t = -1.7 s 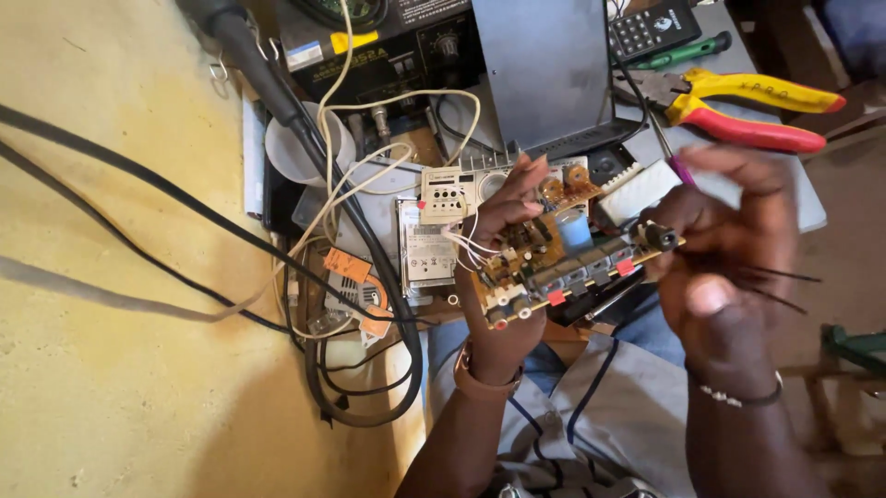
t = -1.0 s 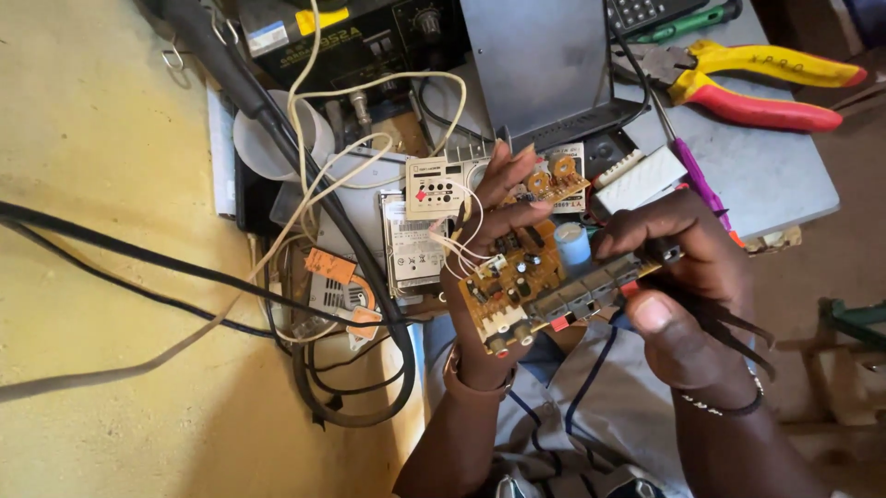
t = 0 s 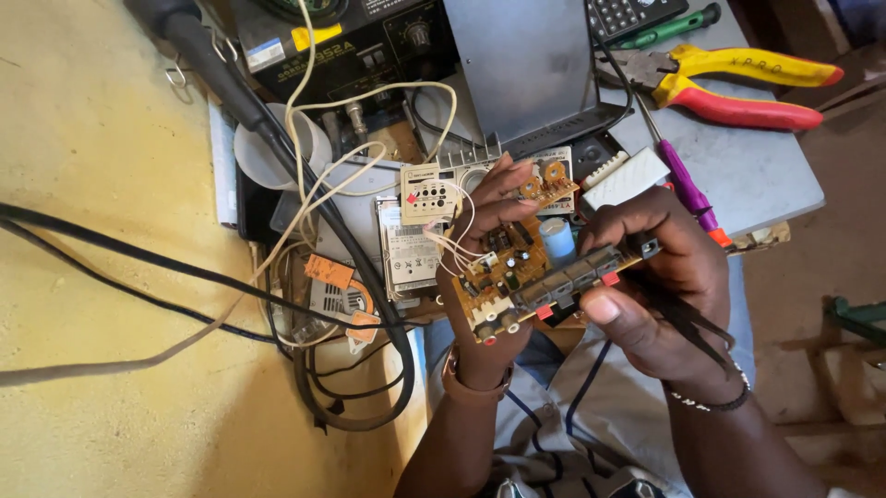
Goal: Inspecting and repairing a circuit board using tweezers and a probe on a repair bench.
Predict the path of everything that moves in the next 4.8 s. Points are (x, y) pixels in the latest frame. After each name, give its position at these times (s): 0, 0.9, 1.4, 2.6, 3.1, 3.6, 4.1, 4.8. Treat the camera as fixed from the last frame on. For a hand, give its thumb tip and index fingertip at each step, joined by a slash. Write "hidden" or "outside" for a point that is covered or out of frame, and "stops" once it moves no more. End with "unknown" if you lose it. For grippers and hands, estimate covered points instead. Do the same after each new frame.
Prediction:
brown circuit board with blue capacitor: (536, 256) (534, 250) (532, 245) (495, 254) (499, 246) (509, 251) (517, 253) (520, 256)
black curved tweezers: (678, 311) (664, 305) (660, 304) (636, 318) (604, 297) (639, 295) (614, 311) (612, 309)
left hand: (543, 242)/(534, 208) (553, 245)/(534, 207) (555, 253)/(532, 206) (513, 291)/(455, 211) (529, 274)/(451, 224) (540, 277)/(463, 230) (547, 283)/(471, 229) (554, 287)/(473, 232)
right hand: (591, 291)/(599, 246) (572, 294)/(600, 240) (567, 290)/(598, 238) (554, 281)/(556, 255) (610, 311)/(625, 239) (637, 318)/(647, 273) (616, 330)/(608, 293) (616, 330)/(604, 289)

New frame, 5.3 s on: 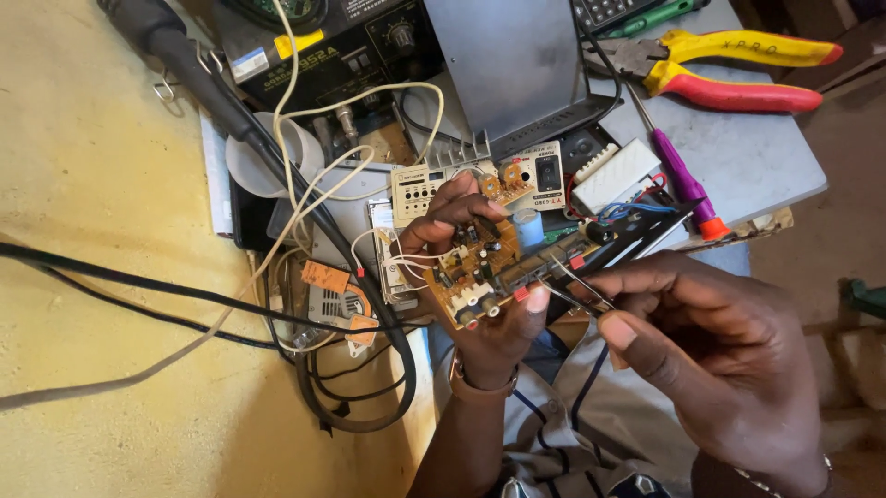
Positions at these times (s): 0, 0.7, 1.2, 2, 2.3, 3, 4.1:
brown circuit board with blue capacitor: (501, 253) (507, 254) (510, 255) (629, 218) (556, 235) (493, 200) (474, 207)
black curved tweezers: (604, 304) (614, 309) (646, 282) (654, 236) (652, 249) (611, 259) (568, 259)
left hand: (531, 288)/(456, 231) (541, 292)/(460, 233) (543, 287)/(463, 234) (702, 276)/(710, 283) (588, 235)/(585, 247) (539, 223)/(444, 200) (515, 232)/(437, 206)
right hand: (607, 324)/(590, 282) (617, 323)/(606, 293) (663, 301)/(648, 262) (723, 187)/(612, 169) (716, 203)/(609, 187) (606, 268)/(588, 217) (569, 266)/(564, 250)

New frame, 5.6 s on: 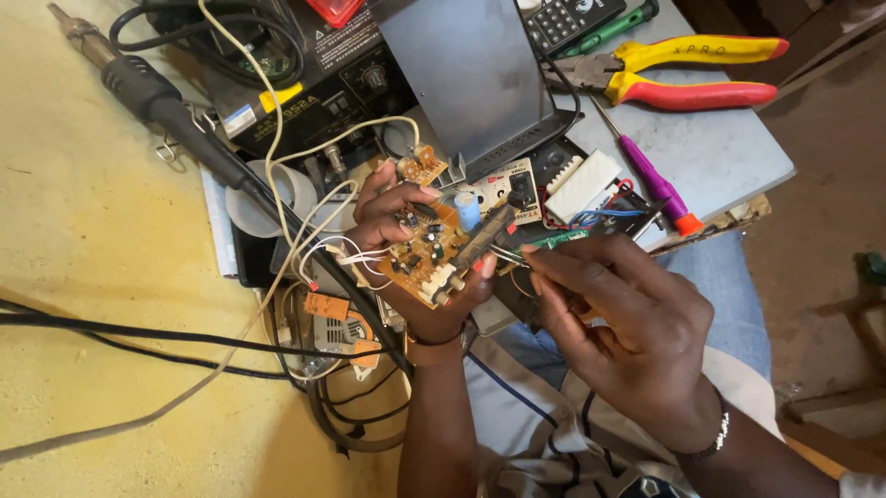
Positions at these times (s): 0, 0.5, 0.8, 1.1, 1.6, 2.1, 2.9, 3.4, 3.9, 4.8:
brown circuit board with blue capacitor: (440, 237) (430, 237) (415, 227) (411, 229) (415, 230) (422, 230) (425, 226) (430, 221) (499, 145) (445, 209)
black curved tweezers: (534, 270) (527, 271) (520, 271) (504, 278) (491, 277) (496, 278) (540, 266) (604, 259) (692, 249) (670, 164)
left hand: (482, 253)/(408, 240) (472, 254)/(400, 240) (437, 243)/(380, 231) (432, 247)/(378, 231) (435, 240)/(380, 232) (446, 239)/(386, 237) (455, 239)/(392, 231) (469, 234)/(396, 228) (512, 125)/(492, 99) (493, 226)/(411, 203)
right hand: (543, 276)/(532, 251) (532, 279)/(524, 245) (518, 281)/(514, 239) (500, 283)/(485, 241) (499, 280)/(478, 244) (507, 284)/(481, 247) (558, 285)/(521, 243) (596, 271)/(578, 238) (672, 250)/(656, 215) (665, 207)/(668, 178)

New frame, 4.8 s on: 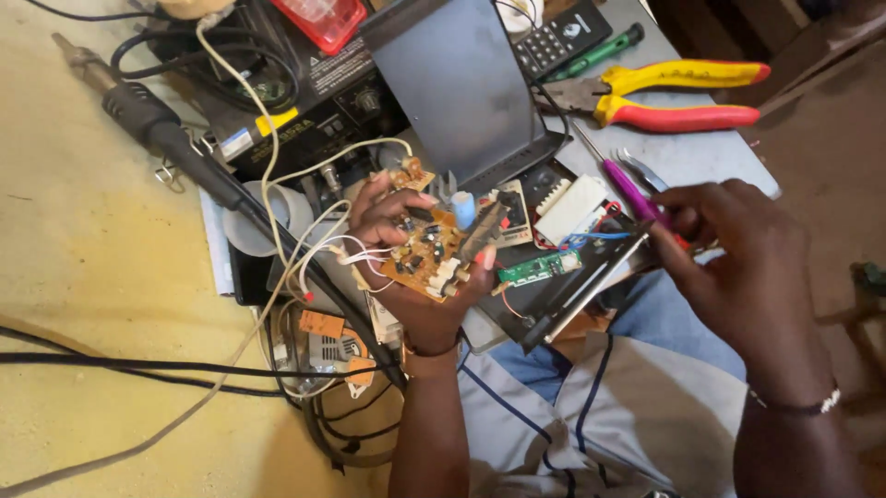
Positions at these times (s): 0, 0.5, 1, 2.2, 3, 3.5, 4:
brown circuit board with blue capacitor: (438, 238) (414, 254) (412, 255) (414, 253) (424, 242) (430, 242) (431, 245)
purple screwdriver with orange cap: (627, 185) (663, 179) (683, 174) (632, 190) stops
green screwdriver with black cap: (595, 55) (595, 55) (595, 55) hidden (662, 275) (587, 312) (587, 303)
left hand: (484, 254)/(404, 231) (454, 266)/(382, 249) (445, 270)/(382, 249) (449, 266)/(384, 248) (446, 262)/(388, 244) (452, 263)/(392, 245) (456, 255)/(395, 247)
right hand: (655, 228)/(658, 201) (689, 204)/(697, 182) (702, 186)/(728, 167) unknown

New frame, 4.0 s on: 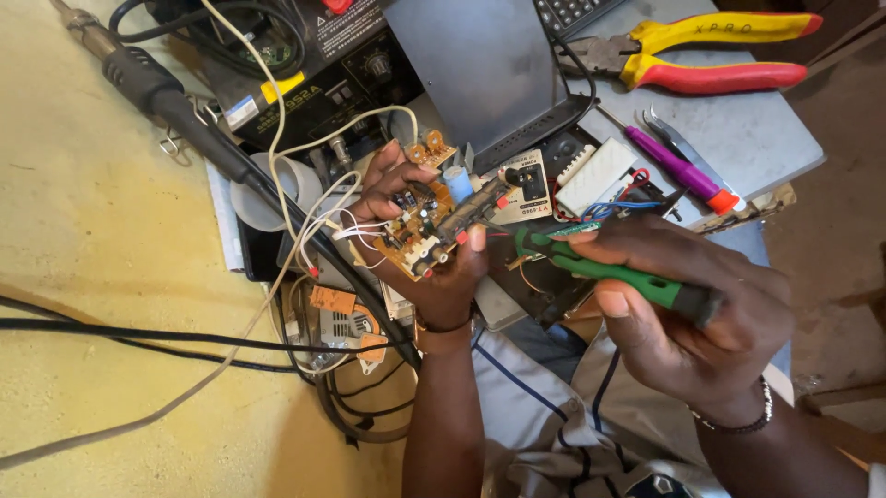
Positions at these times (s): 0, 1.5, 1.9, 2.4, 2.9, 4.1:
green screwdriver with black cap: (609, 273) (561, 317) (632, 206) (653, 237) (643, 211) (619, 264)
left hand: (468, 222)/(403, 214) (481, 213)/(403, 214) (477, 227)/(403, 224) (477, 224)/(408, 215) (487, 242)/(412, 222) (471, 249)/(404, 219)
right hand: (604, 281)/(601, 244) (539, 315)/(530, 270) (624, 205)/(594, 182) (637, 255)/(614, 221) (631, 213)/(598, 197) (611, 280)/(567, 246)

